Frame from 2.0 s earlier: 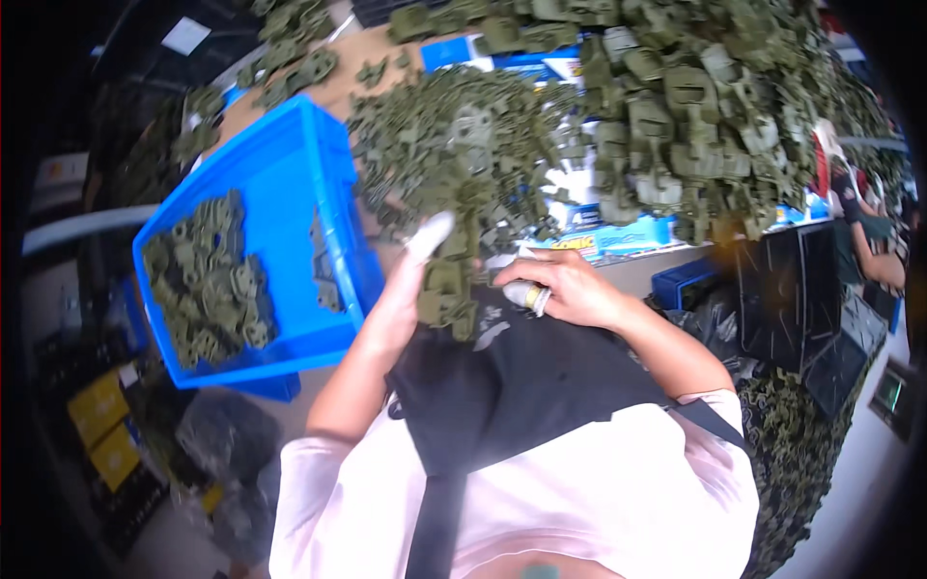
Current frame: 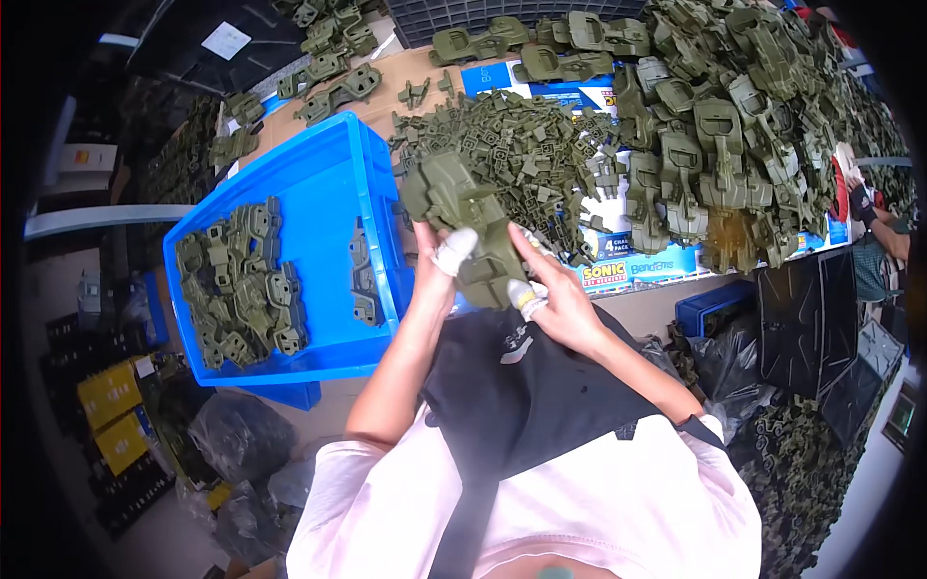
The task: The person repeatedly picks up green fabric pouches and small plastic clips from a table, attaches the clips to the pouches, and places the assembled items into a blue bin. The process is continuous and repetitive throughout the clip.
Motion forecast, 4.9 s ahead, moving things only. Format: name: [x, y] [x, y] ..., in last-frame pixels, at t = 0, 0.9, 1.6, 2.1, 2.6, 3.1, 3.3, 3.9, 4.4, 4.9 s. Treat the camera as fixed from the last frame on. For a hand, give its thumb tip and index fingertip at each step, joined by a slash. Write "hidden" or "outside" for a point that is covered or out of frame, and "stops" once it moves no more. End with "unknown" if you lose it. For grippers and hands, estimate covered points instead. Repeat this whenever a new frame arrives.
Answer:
olive green plastic toy car body: [463, 224] [541, 304] [521, 297] [519, 307] [516, 262] [553, 293] [607, 251] [821, 204] hidden hidden
olive green plastic toy car body: hidden hidden hidden hidden hidden hidden hidden hidden [233, 320] [221, 288]
olive green plastic toy car body: hidden hidden hidden hidden hidden hidden hidden hidden [285, 309] [318, 298]
left hand: [468, 232]/[428, 193] [520, 316]/[550, 265] [489, 321]/[489, 246] [502, 326]/[504, 268] [491, 274]/[453, 202] [523, 290]/[529, 261] [529, 326]/[510, 194] [648, 153]/[621, 71] [256, 297]/[228, 295] [197, 285]/[172, 287]
right hand: [512, 292]/[514, 224] [559, 319]/[561, 267] [582, 309]/[575, 263] [546, 310]/[503, 254] [540, 287]/[580, 199] [567, 313]/[574, 255] [646, 293]/[663, 232] [827, 237]/[849, 214] [804, 175]/[811, 136] [628, 180]/[617, 140]

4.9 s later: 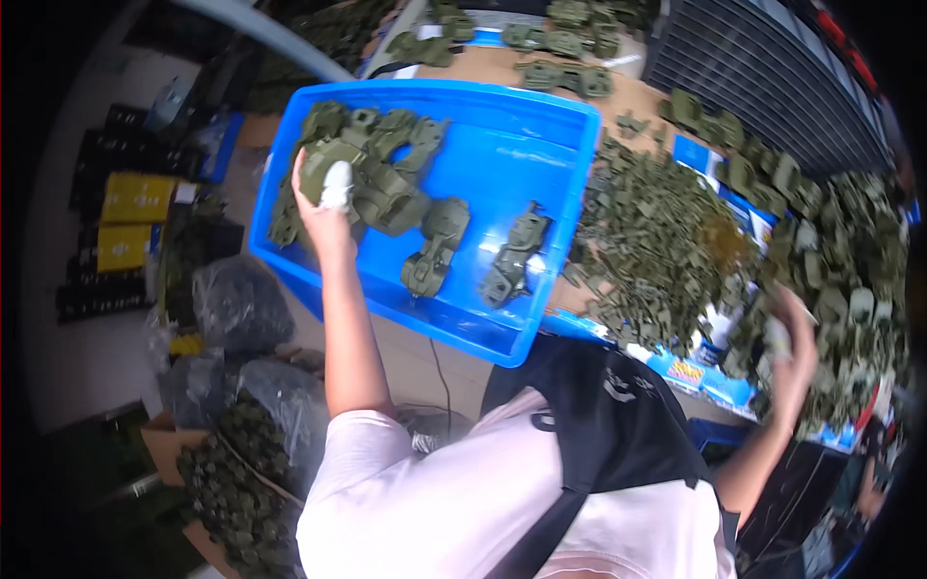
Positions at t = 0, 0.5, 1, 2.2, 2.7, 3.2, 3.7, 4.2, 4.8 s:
olive green plastic toy car body: [365, 185] [625, 285] [614, 292] [644, 349] [629, 350] [629, 297] [639, 337] [644, 360] [559, 273]
olive green plastic car side panel: hidden [631, 294] [630, 270] stops
left hand: [343, 166]/[306, 150] [598, 334]/[576, 245] [600, 269]/[619, 271] [653, 357]/[672, 310] [631, 367]/[654, 330] [634, 262]/[643, 270] [646, 294]/[657, 312] [667, 322]/[671, 324] [542, 242]/[572, 245]
right hand: [774, 325]/[783, 291] [635, 339]/[678, 271] [720, 297]/[734, 281] [698, 363]/[693, 336] [671, 372]/[670, 350] [704, 327]/[705, 314] [678, 400]/[676, 386] [668, 408]/[642, 388] [644, 331]/[646, 284]

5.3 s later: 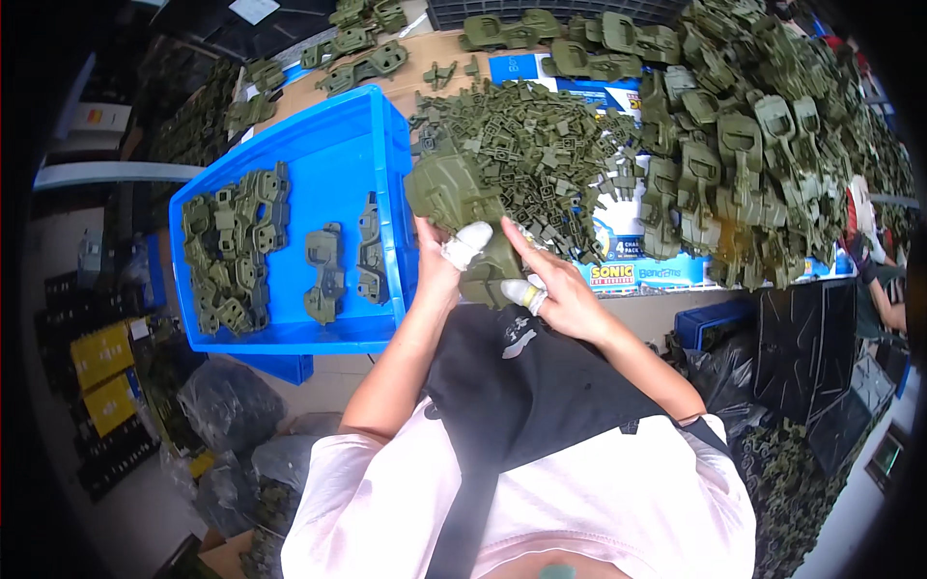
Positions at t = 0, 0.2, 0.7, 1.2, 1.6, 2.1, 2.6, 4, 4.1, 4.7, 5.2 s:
olive green plastic toy car body: [466, 229] [462, 218] [533, 297] [543, 304] [529, 285] [534, 296] [550, 284] hidden hidden hidden hidden
olive green plastic toy car body: hidden hidden hidden hidden hidden hidden hidden [237, 281] [241, 278] [317, 259] [451, 248]
olive green plastic car side panel: [482, 224] [479, 213] [535, 286] [545, 294] [533, 274] [535, 285] [559, 275] hidden hidden hidden hidden
olive green plastic car side panel: hidden hidden hidden hidden hidden hidden hidden hidden hidden [318, 275] [476, 247]
left hand: [480, 226]/[448, 190] [474, 225]/[439, 194] [513, 306]/[549, 252] [528, 326]/[559, 254] [502, 316]/[502, 244] [507, 319]/[523, 255] [529, 283]/[537, 229] [258, 316]/[232, 310] [277, 285]/[246, 275] [285, 279]/[290, 276] [461, 300]/[397, 224]
right hand: [510, 289]/[507, 222] [539, 262]/[539, 213] [555, 312]/[550, 259] [559, 318]/[552, 274] [561, 306]/[569, 228] [552, 304]/[512, 247] [577, 299]/[545, 216] [851, 117]/[867, 108] [835, 101]/[839, 82] [426, 190]/[407, 145] [494, 298]/[493, 215]

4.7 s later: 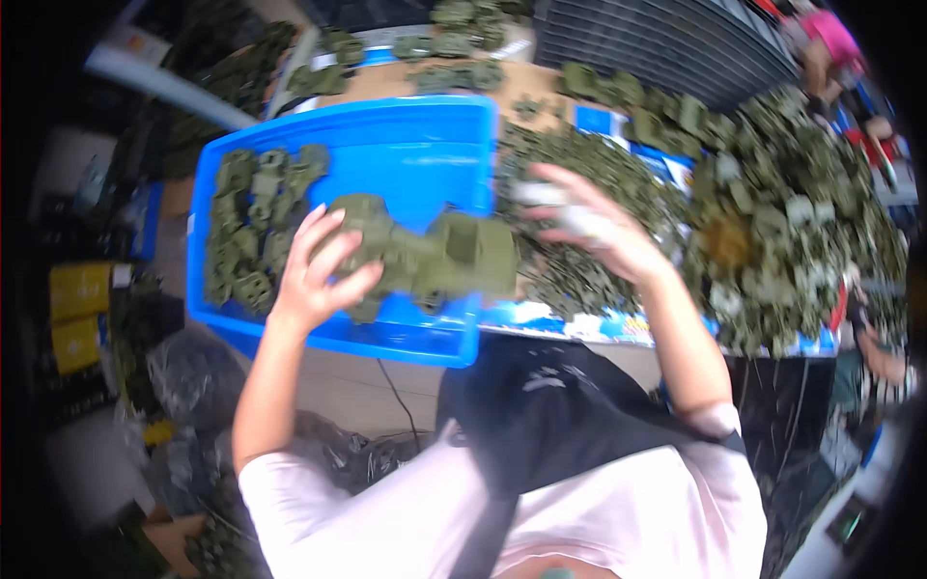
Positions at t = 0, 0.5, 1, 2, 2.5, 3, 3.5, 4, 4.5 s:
olive green plastic toy car body: [420, 258] [551, 277] [561, 280] [591, 308] [581, 316] [545, 274] [576, 316] [579, 319] [561, 305]
olive green plastic car side panel: [423, 275] [564, 280] [559, 223] stops
left hand: [359, 269]/[377, 268] [536, 327]/[498, 243] [521, 268]/[554, 266] [599, 305]/[602, 271] [579, 340]/[587, 293] [532, 246]/[541, 247] [580, 271]/[583, 281] [585, 279]/[595, 288] [561, 269]/[554, 265]
right hand: [572, 223]/[535, 173] [565, 329]/[584, 255] [646, 245]/[644, 231] [639, 296]/[634, 286] [622, 314]/[620, 299] [649, 244]/[649, 240] [616, 353]/[601, 340] [626, 354]/[593, 345] [589, 350]/[573, 331]

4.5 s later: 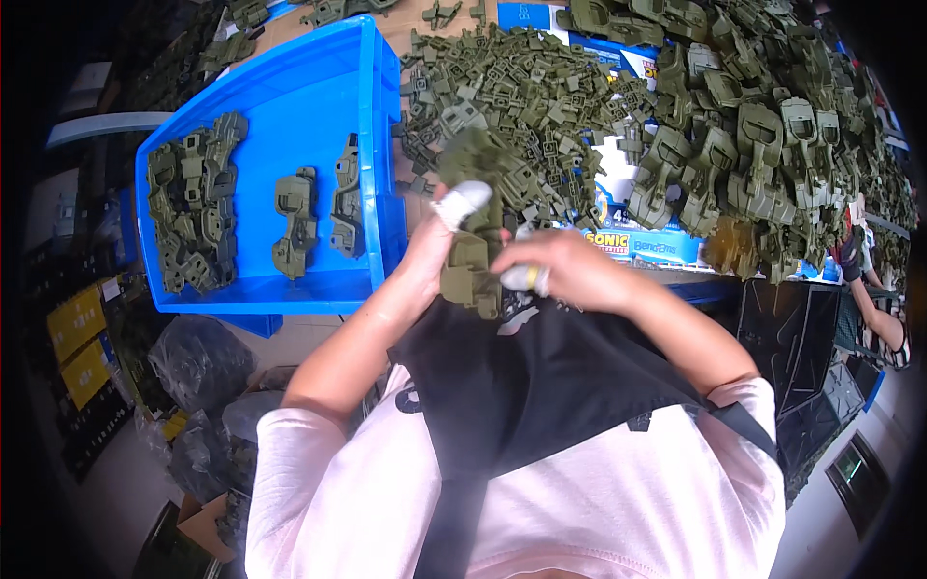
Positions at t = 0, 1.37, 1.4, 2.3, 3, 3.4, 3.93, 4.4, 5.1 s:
olive green plastic toy car body: [474, 229] [546, 256] [547, 257] [551, 246] [619, 221] [664, 271] [755, 268] [800, 233] hidden
olive green plastic car side panel: [466, 124] [554, 247] [555, 248] [545, 234] [629, 218] [667, 269] [757, 262] [788, 246] [888, 155]
left hand: [472, 184]/[473, 179] [546, 272]/[580, 196] [540, 286]/[573, 213] [541, 285]/[535, 171] [603, 249]/[563, 111] [625, 283]/[647, 228] [739, 276]/[757, 244] [757, 261]/[795, 151] [610, 102]/[598, 6]
right hand: [519, 282]/[495, 259] [581, 269]/[568, 207] [585, 277]/[565, 219] [534, 287]/[540, 197] [650, 234]/[682, 153] [667, 301]/[698, 232] [746, 291]/[774, 240] [794, 278]/[820, 239] unknown

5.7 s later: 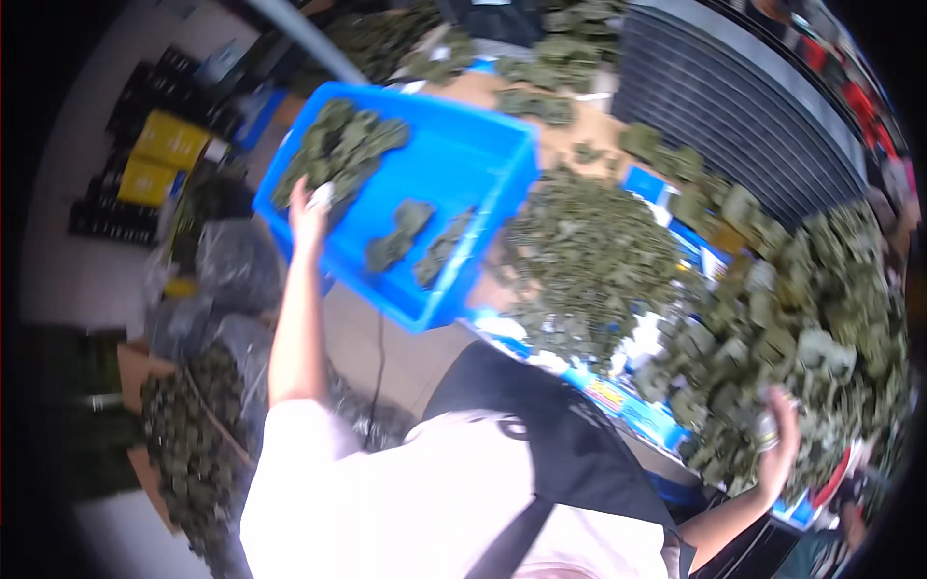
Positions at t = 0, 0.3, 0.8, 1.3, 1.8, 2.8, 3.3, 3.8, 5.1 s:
olive green plastic toy car body: [398, 236] [411, 235] [472, 251] [480, 255] [485, 267] [517, 345] [509, 284] [516, 329] [506, 337]
olive green plastic car side panel: hidden [425, 243] [489, 261] [563, 271] [572, 288] stops
left hand: [327, 196]/[308, 180] [407, 263]/[401, 222] [444, 246]/[480, 239] [474, 298]/[466, 228] [489, 254]/[510, 246] [519, 366]/[553, 333] [513, 267]/[525, 254] [541, 304]/[551, 316] [527, 309]/[537, 322]
right hand: [766, 419]/[773, 393] [591, 401]/[595, 370] [476, 299]/[519, 232] [559, 328]/[596, 274] [619, 259]/[631, 257] [575, 368]/[566, 344] [674, 269]/[686, 273] [544, 393]/[527, 369] [521, 385]/[505, 355]

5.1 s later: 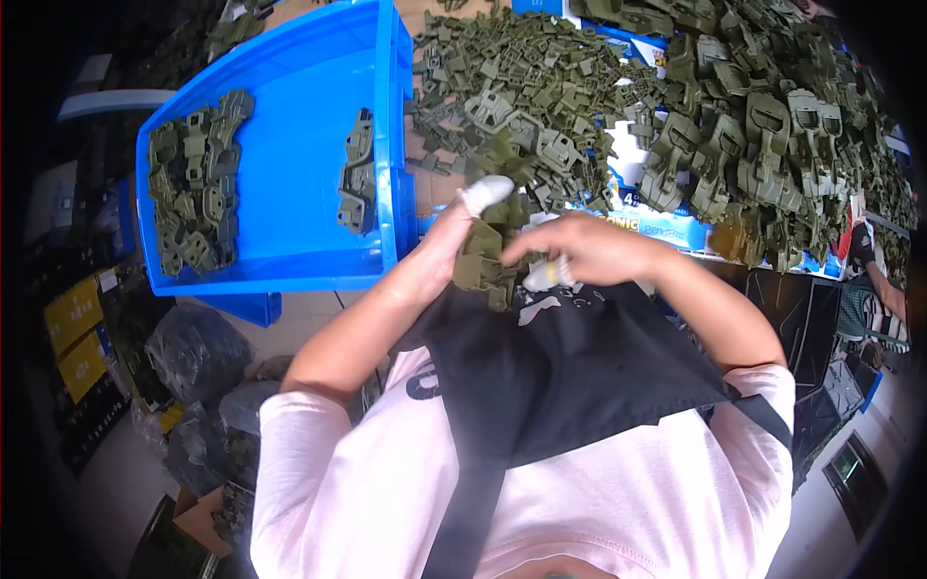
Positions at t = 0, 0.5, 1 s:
olive green plastic toy car body: [491, 224] [442, 152] [483, 139]
olive green plastic car side panel: [524, 130] [550, 95] [503, 136]
left hand: [496, 180]/[513, 189] [453, 139]/[430, 107] [496, 137]/[467, 100]
right hand: [544, 270]/[507, 245] [570, 156]/[568, 126] [569, 205]/[575, 147]

